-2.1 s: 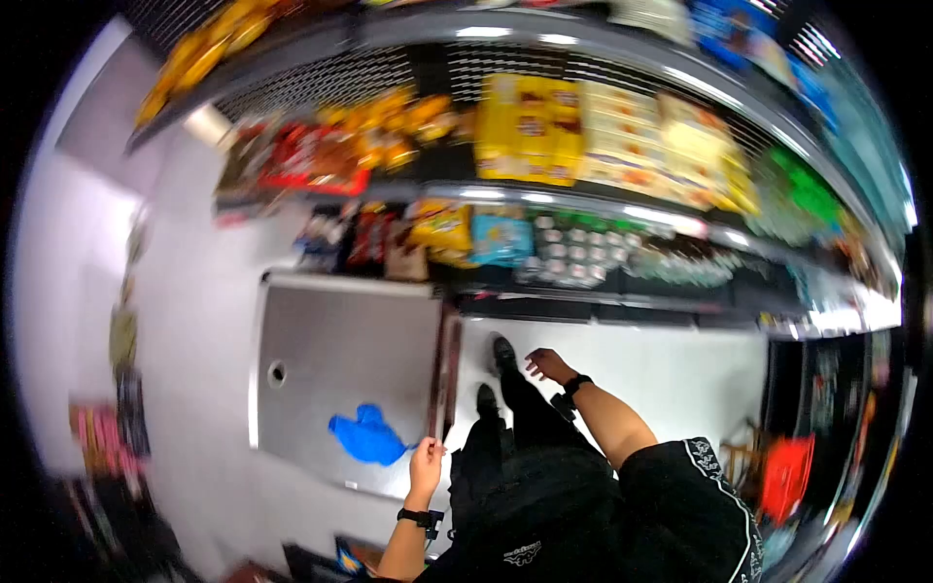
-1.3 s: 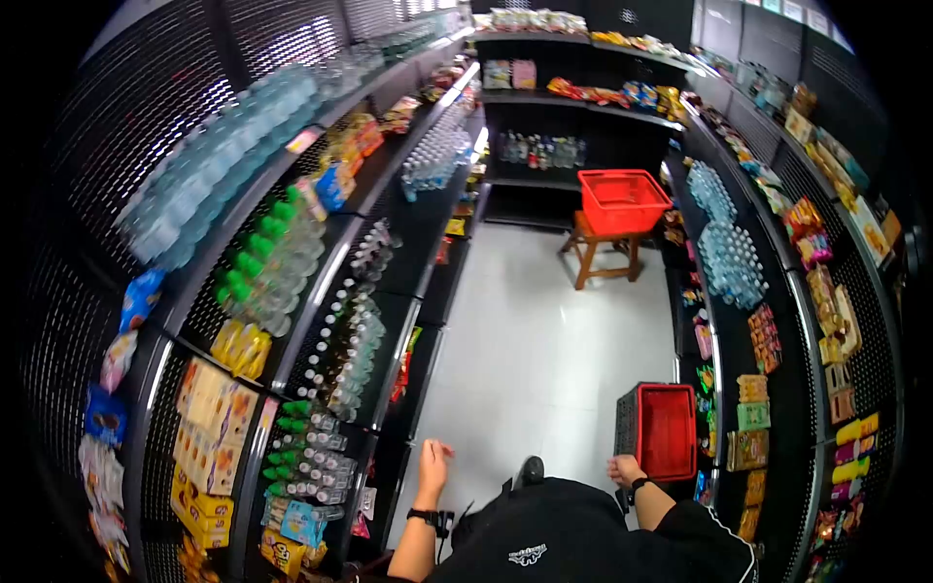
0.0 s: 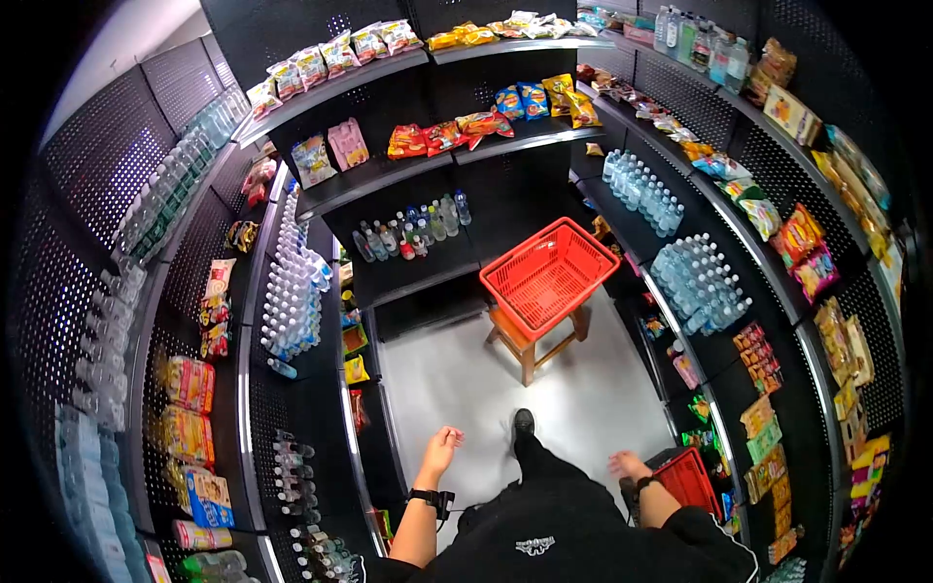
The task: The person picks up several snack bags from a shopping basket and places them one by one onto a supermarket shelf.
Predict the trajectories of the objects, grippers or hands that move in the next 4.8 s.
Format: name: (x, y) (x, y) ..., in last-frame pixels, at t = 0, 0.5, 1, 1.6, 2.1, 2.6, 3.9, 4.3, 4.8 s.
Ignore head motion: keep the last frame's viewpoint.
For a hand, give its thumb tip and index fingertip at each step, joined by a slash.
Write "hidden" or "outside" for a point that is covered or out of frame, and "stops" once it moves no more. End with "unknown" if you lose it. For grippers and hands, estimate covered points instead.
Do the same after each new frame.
red plastic shopping basket: (550, 274) (550, 274) (545, 266) (550, 239) (565, 178) (557, 161) (544, 253) (536, 259) (554, 281)
yellow snack bag: hidden hidden (442, 39) (442, 39) (449, 38) (491, 64) (525, 233) stops
yellow snack bag: hidden hidden (481, 38) (481, 38) (481, 38) (481, 38) (479, 83) (525, 240) (546, 280)
left hand: (453, 430)/(460, 435) (399, 344)/(407, 349) (384, 228)/(387, 234) (425, 60)/(428, 63) (447, 40)/(444, 31) (476, 54)/(477, 43) (476, 75)/(475, 66) (520, 205)/(518, 204) (523, 198)/(527, 198)
right hand: (614, 452)/(608, 457) (559, 305)/(569, 319) (538, 293)/(541, 297) (568, 265)/(564, 266) (588, 196)/(587, 198) (565, 176)/(562, 180) (555, 275)/(557, 278) (546, 287)/(548, 291) (541, 316)/(552, 325)

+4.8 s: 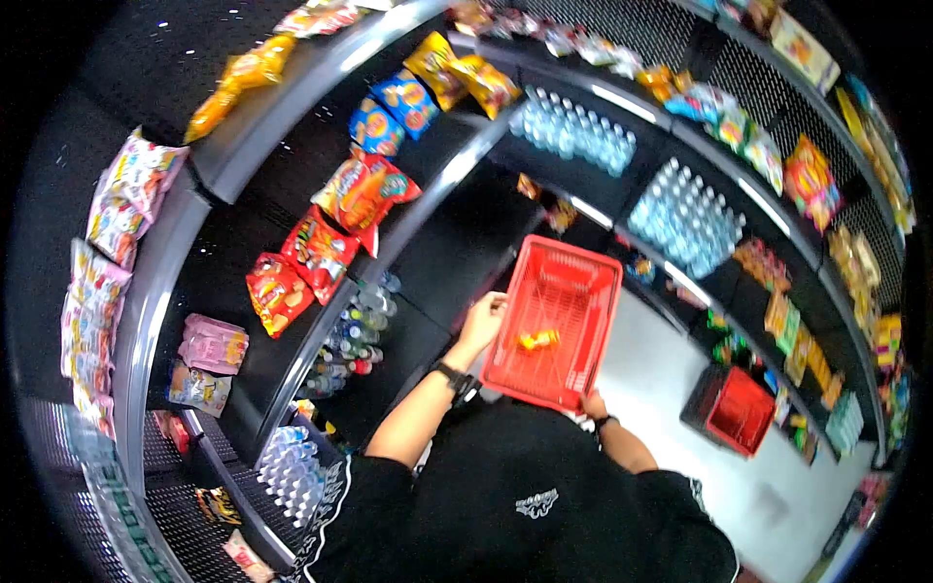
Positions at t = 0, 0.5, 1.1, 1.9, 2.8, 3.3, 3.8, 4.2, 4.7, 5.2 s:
yellow snack bag: (259, 64) (274, 59) (347, 112) (545, 302) stops
yellow snack bag: (211, 112) (211, 112) (211, 112) (243, 72) (491, 206) (566, 294) stops
yellow snack bag: hidden hidden (268, 58) (268, 58) (268, 58) (268, 58) (266, 54) (268, 52) (434, 202) (547, 325)
left hand: (505, 304)/(507, 297) (244, 73)/(256, 39) (395, 123)/(386, 89) (253, 61)/(248, 45) (530, 242)/(532, 233) (459, 140)/(461, 101) (280, 65)/(268, 50) (274, 66)/(261, 65) (465, 245)/(454, 191) (558, 325)/(547, 305)
right hand: (576, 392)/(589, 389) (572, 394)/(575, 405) (572, 391)/(579, 394) stops

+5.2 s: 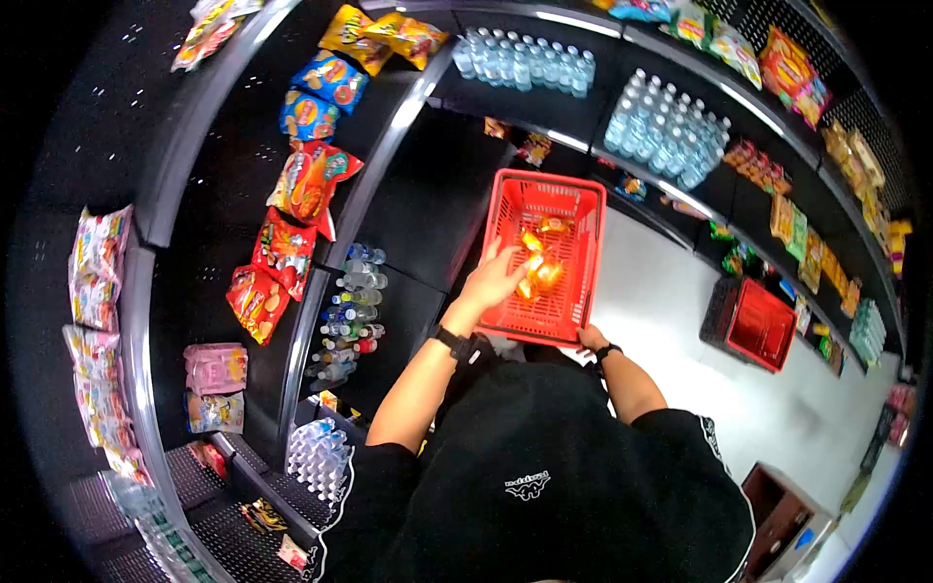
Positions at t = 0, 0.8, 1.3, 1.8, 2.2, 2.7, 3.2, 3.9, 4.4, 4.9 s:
white snack bag: hidden outside (215, 17) (397, 170) (392, 282) hidden hidden hidden hidden hidden
white and orange snack bag: hidden (216, 39) (216, 39) (216, 39) (216, 39) (195, 47) (229, 64) (465, 293) hidden hidden
white snack bag: hidden hidden hidden hidden hidden hidden hidden (183, 16) (186, 28) (472, 222)
left hand: (529, 267)/(516, 248) (379, 331)/(382, 322) (330, 357)/(336, 349) (332, 342)/(343, 337) (343, 331)/(352, 326) (328, 355)/(336, 348) (341, 338)/(349, 333) (349, 324)/(358, 320) (338, 360)/(346, 355) (371, 301)/(381, 299)
right hand: (574, 325)/(574, 332) (437, 88)/(445, 85) (243, 13)/outside (439, 180)/(446, 150) (368, 95)/(367, 70) (200, 59)/(181, 38) (275, 66)/(247, 28) (268, 45)/(246, 19) (206, 23)/(189, 7) (494, 229)/(500, 202)

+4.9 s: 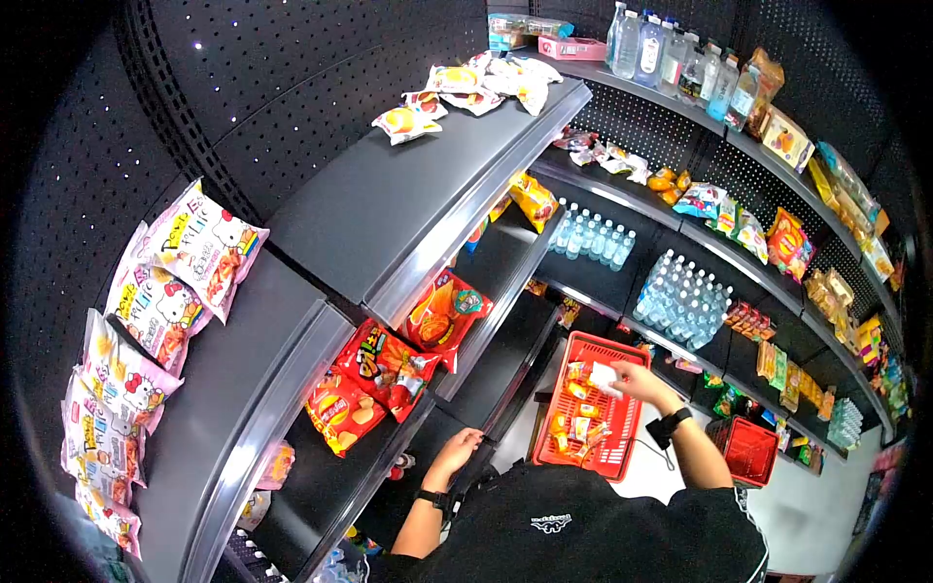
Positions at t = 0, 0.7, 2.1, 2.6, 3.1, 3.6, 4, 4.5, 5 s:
red plastic shopping basket: (592, 407) (592, 407) (592, 407) (596, 402) (586, 405) (612, 375) (643, 326) (638, 258) (598, 219)
white and orange snack bag: (405, 124) (388, 123) (589, 412) hidden hidden hidden hidden hidden hidden
white and orange snack bag: hidden hidden hidden hidden (493, 79) (493, 79) (471, 77) (501, 79) (529, 78)
left hand: (476, 435)/(481, 434) (444, 462)/(450, 457) (471, 438)/(476, 440) (483, 454)/(485, 454) (538, 374)/(536, 370) (601, 150)/(577, 147) (497, 70)/(464, 52) (511, 100)/(501, 82) (539, 95)/(521, 72)
right hand: (612, 385)/(613, 365) (381, 140)/(379, 110) (595, 432)/(603, 404) (622, 439)/(623, 441) (611, 442)/(608, 438) (648, 411)/(642, 410) (687, 377)/(682, 375) (700, 309)/(692, 307) (680, 253)/(667, 255)

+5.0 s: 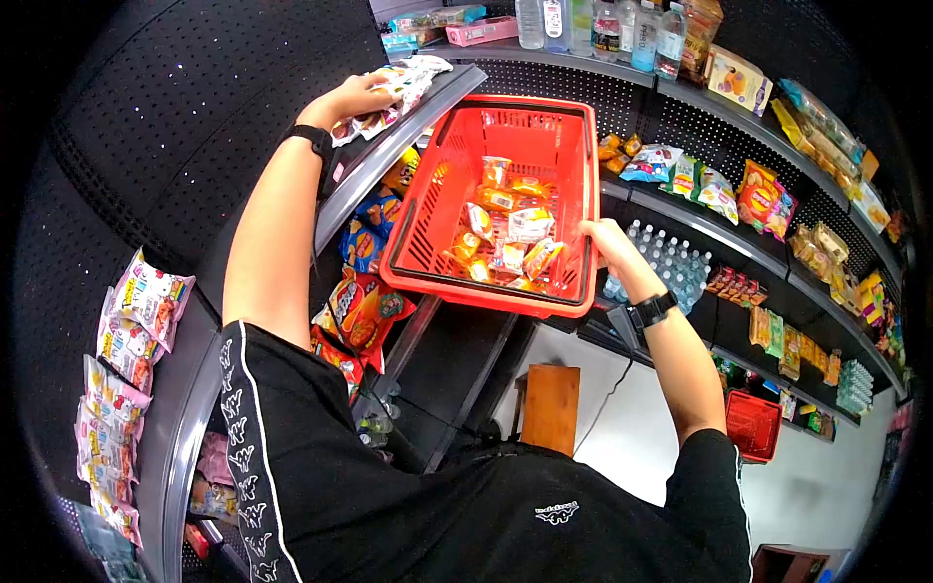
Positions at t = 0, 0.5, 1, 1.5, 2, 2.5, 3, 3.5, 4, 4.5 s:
red plastic shopping basket: (496, 206) (482, 214) (487, 220) (506, 234) (513, 225) (511, 235) (516, 233) (531, 245) (526, 243) (527, 224)
white and orange snack bag: (386, 85) (372, 96) (467, 144) hidden hidden hidden hidden hidden hidden hidden
white snack bag: hidden hidden hidden (379, 110) (392, 88) (504, 222) (534, 236) hidden hidden hidden
white snack bag: hidden hidden hidden hidden hidden hidden (365, 85) (338, 103) (454, 110) hidden
left hand: (394, 100)/(384, 79) (381, 111)/(361, 89) (443, 88)/(411, 64) (377, 132)/(355, 114) (380, 100)/(360, 89) (422, 56)/(426, 64) (368, 101)/(358, 81) (337, 106)/(329, 103) (431, 58)/(438, 52) (419, 80)/(405, 65)
right hand: (580, 229)/(570, 233) (568, 230)/(560, 237) (574, 233)/(565, 241) (589, 246)/(584, 253) (596, 246)/(589, 253) (592, 251)/(585, 257) (597, 261)/(590, 268) (608, 276)/(598, 280) (602, 271)/(593, 275) (601, 258)/(594, 263)

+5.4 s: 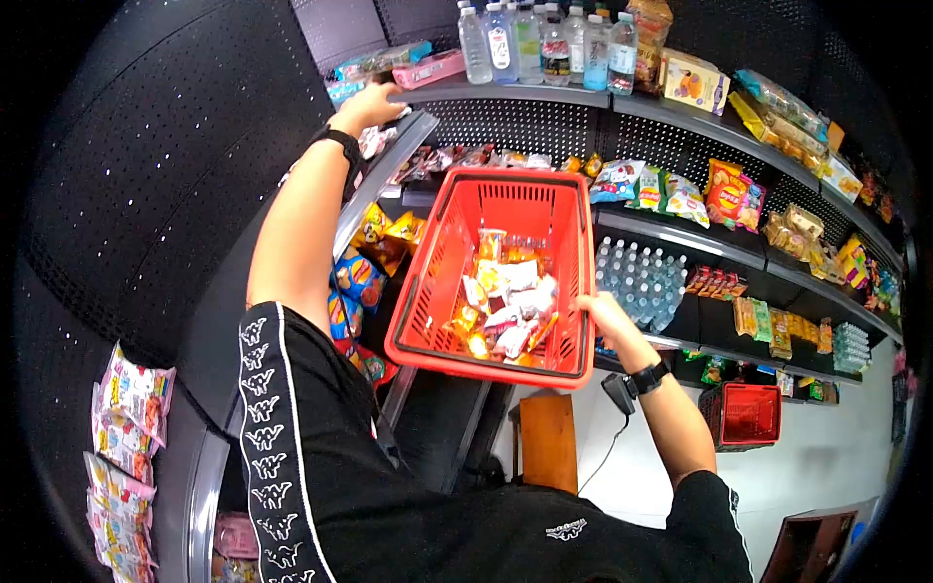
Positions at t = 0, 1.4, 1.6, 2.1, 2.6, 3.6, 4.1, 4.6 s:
red plastic shopping basket: (496, 277) (511, 273) (513, 284) (524, 292) (515, 284) (533, 315) (543, 349) (556, 381)
white snack bag: hidden (374, 142) (367, 142) (384, 102) (568, 262) hidden hidden hidden
white and yellow snack bag: hidden hidden hidden hidden (317, 150) (315, 150) (313, 158) (368, 115)
left hand: (401, 107)/(398, 91) (377, 153)/(369, 136) (365, 147)/(357, 139) (377, 107)/(373, 96) (427, 132)/(417, 118) (310, 157)/(309, 144) (313, 175)/(308, 160) (356, 139)/(349, 115)
right hand: (576, 302)/(567, 305) (588, 306)/(580, 309) (589, 312)/(582, 319) (598, 318)/(591, 322) (595, 317)/(587, 317) (610, 356)/(601, 354) (616, 389)/(607, 391) (623, 415)/(615, 418)

